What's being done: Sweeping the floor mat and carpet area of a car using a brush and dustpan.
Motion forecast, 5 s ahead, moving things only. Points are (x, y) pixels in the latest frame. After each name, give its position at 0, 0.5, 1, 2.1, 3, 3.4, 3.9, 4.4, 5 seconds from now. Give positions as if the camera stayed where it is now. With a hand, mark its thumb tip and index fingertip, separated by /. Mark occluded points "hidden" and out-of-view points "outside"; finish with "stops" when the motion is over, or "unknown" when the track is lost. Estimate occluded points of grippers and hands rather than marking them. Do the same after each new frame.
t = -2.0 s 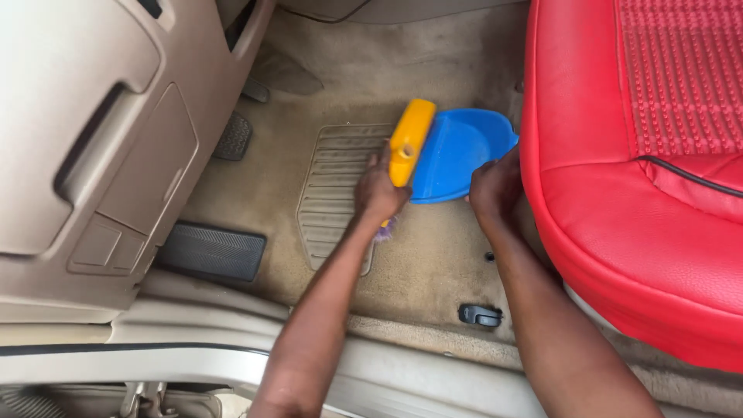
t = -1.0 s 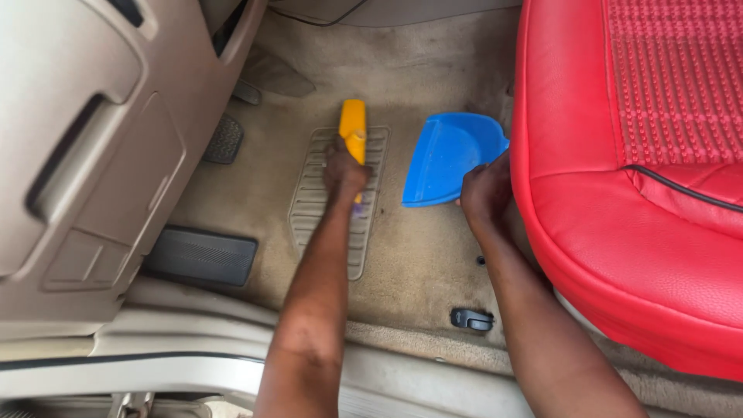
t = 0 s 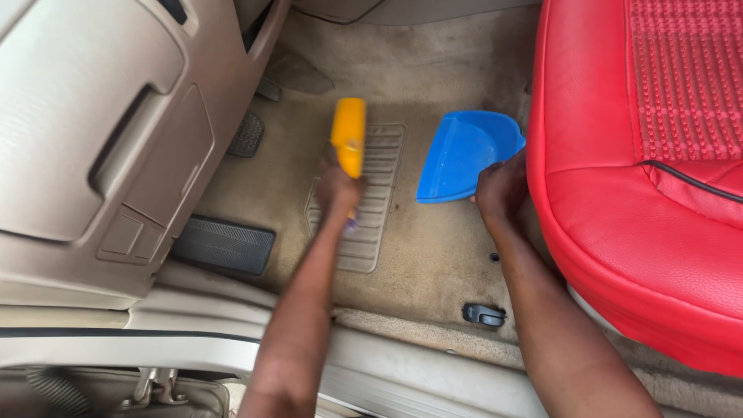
yellow brush with purple and yellow bristles: (349, 160) (414, 176) (380, 190) (307, 174) (330, 147) (339, 146) (414, 168) (424, 169) (425, 192)
left hand: (362, 181)/(333, 148) (415, 203)/(391, 154) (389, 215)/(362, 178) (325, 184)/(293, 160) (341, 165)/(314, 134) (352, 168)/(333, 145) (412, 185)/(394, 142) (424, 193)/(404, 143) (423, 212)/(401, 163)

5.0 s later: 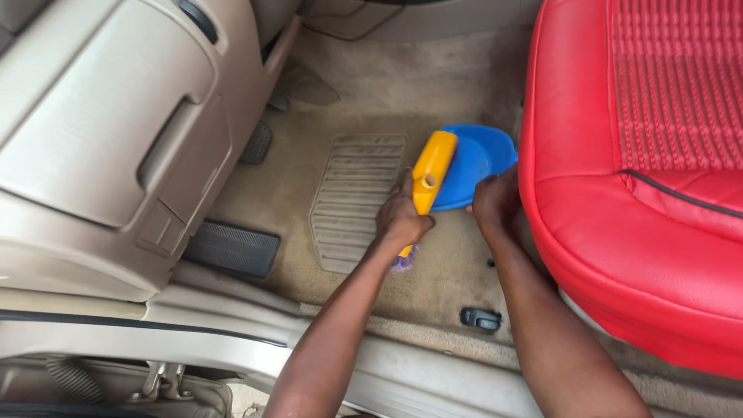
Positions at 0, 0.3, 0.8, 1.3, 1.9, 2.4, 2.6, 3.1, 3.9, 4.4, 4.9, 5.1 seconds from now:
yellow brush with purple and yellow bristles: (425, 194) (334, 204) (323, 212) (359, 199) (349, 222) (339, 226) (403, 223) (364, 168) (414, 188) (336, 235) (333, 226) (331, 187)
blue plastic dustpan: (475, 163) (464, 161) (463, 161) (461, 168) (462, 163) (463, 168) (468, 167) (456, 162) (464, 170) (435, 165) (382, 220) (376, 275)
left hand: (423, 214)/(402, 167) (354, 220)/(320, 185) (343, 232)/(312, 208) (372, 223)/(339, 198) (372, 249)/(335, 205) (365, 247)/(322, 214) (404, 242)/(372, 195) (374, 198)/(358, 174) (418, 209)/(391, 163) (354, 253)/(317, 234) (351, 232)/(321, 233) (351, 229)/(323, 232)
right hand: (494, 170)/(526, 149) (494, 171)/(523, 156) (493, 173)/(523, 157) (493, 179)/(528, 158) (499, 184)/(535, 164) (493, 180)/(527, 164) (494, 179)/(529, 158) (490, 178)/(522, 157) (487, 183)/(522, 161) (476, 178)/(498, 159) (439, 205)/(449, 177) (430, 242)/(431, 205)

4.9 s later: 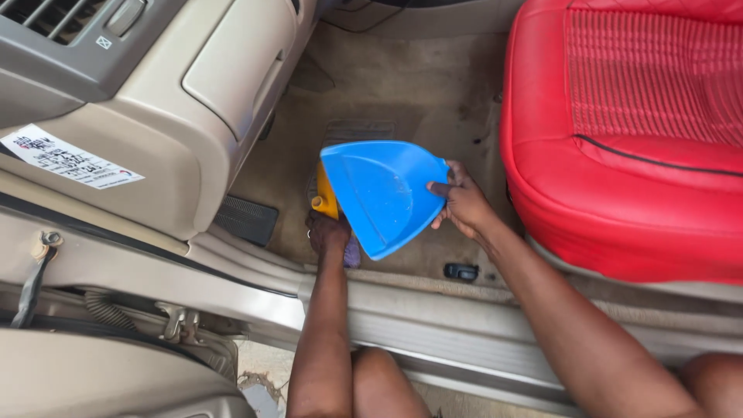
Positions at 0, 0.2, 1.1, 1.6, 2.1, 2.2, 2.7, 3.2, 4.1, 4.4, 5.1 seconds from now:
yellow brush with purple and yellow bristles: (329, 207) (330, 172) (330, 190) (334, 187) (334, 179) (340, 175) (366, 188) (490, 411) (447, 369) outside (446, 363)
blue plastic dustpan: (383, 193) (382, 229) (500, 404) outside outside outside outside outside (563, 410) (595, 410) outside
left hand: (344, 213)/(316, 213) (345, 210)/(317, 213) (338, 200)/(312, 194) (343, 200)/(318, 189) (339, 193)/(316, 176) (342, 192)/(318, 173) (373, 217)/(358, 189) (443, 412)/(486, 375) (410, 391)/(458, 357) outside/(473, 413) (423, 393)/(447, 359)
right hand: (433, 180)/(440, 161) (430, 200)/(430, 176) outside/(574, 406) outside outside outside outside outside outside/(626, 417) outside (529, 411)/(521, 373)

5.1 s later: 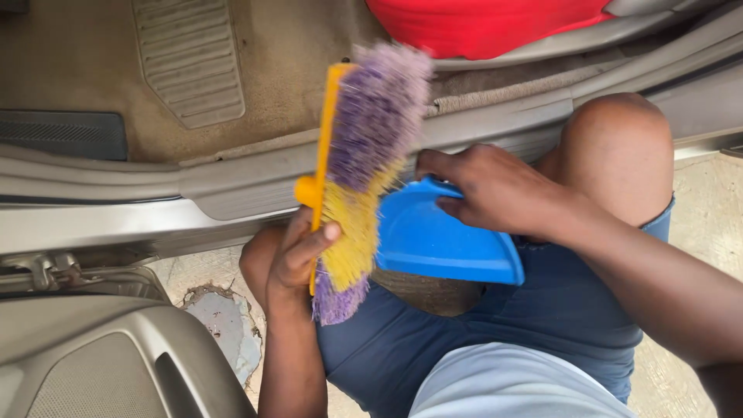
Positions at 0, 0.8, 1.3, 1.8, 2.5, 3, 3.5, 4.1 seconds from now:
yellow brush with purple and yellow bristles: (351, 192) (383, 193) (510, 61) (381, 182) (295, 57) (303, 19) (280, 53) (256, 41)
blue plastic dustpan: (441, 238) (425, 314) (293, 170) (170, 91) (197, 96) (198, 97) (199, 94) (194, 100)
left hand: (333, 226)/(355, 190) (362, 225)/(396, 229) (231, 194)/(223, 166) (145, 122)/(108, 103) (160, 115)/(131, 118) (161, 120)/(143, 123) stops
right hand: (443, 203)/(429, 173) (389, 242)/(344, 186) (518, 48)/(476, 55) (398, 171)/(370, 157) (278, 70)/(288, 5) (277, 26)/outside (268, 58)/(264, 7) (242, 61)/(226, 8)

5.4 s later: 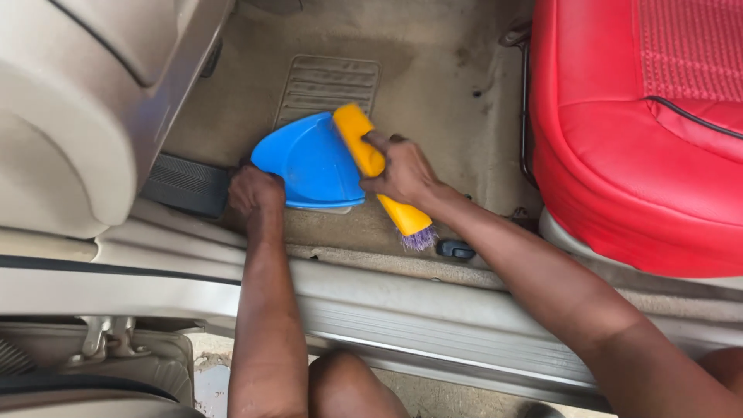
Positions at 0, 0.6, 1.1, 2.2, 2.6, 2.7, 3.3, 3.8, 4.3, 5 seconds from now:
yellow brush with purple and yellow bristles: (382, 174) (441, 147) (425, 125) (397, 136) (416, 127) (438, 141) (445, 130) (433, 92) (355, 151) (425, 99)
blue plastic dustpan: (309, 163) (316, 172) (314, 172) (310, 175) (310, 178) (310, 180) (311, 185) (312, 188) (307, 178) (315, 152)
right hand: (376, 175)/(381, 122) (412, 159)/(432, 117) (404, 139)/(430, 89) (385, 161)/(403, 133) (396, 134)/(428, 117) (419, 152)/(441, 127) (419, 146)/(430, 110) (419, 108)/(437, 69) (359, 161)/(364, 118) (409, 107)/(441, 71)

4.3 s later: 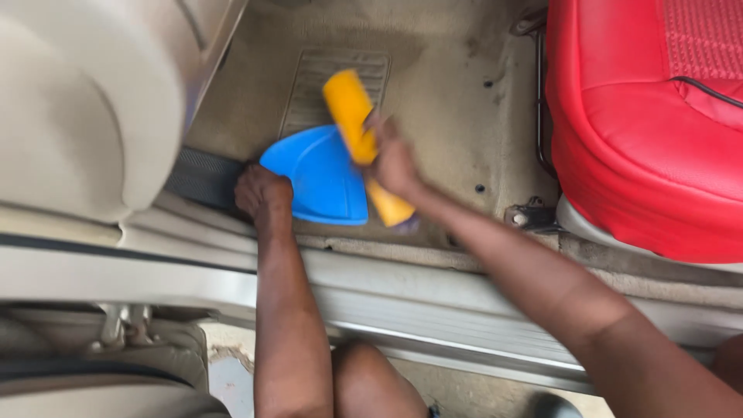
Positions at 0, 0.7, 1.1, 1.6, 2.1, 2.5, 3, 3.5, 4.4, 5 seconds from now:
yellow brush with purple and yellow bristles: (367, 149) (438, 98) (431, 104) (425, 103) (438, 80) (399, 76) (434, 124) (445, 125) (444, 113) (424, 71)
blue plastic dustpan: (317, 176) (325, 151) (324, 115) (327, 124) (328, 131) (327, 130) (323, 130) (309, 154) (318, 186) (321, 182)
left hand: (274, 178)/(266, 175) (284, 159)/(274, 159) (289, 129)/(279, 128) (290, 132)/(277, 128) (287, 138)/(280, 139) (286, 142)/(280, 144) (285, 141)/(278, 143) (272, 172)/(262, 175) (320, 209)/(275, 206) (343, 212)/(291, 219)
right hand: (371, 159)/(377, 115) (421, 105)/(455, 70) (418, 107)/(442, 64) (416, 105)/(438, 62) (418, 90)/(446, 47) (388, 101)/(394, 49) (415, 138)/(433, 89) (427, 134)/(452, 95) (428, 117)/(449, 71) (408, 69)/(403, 55)

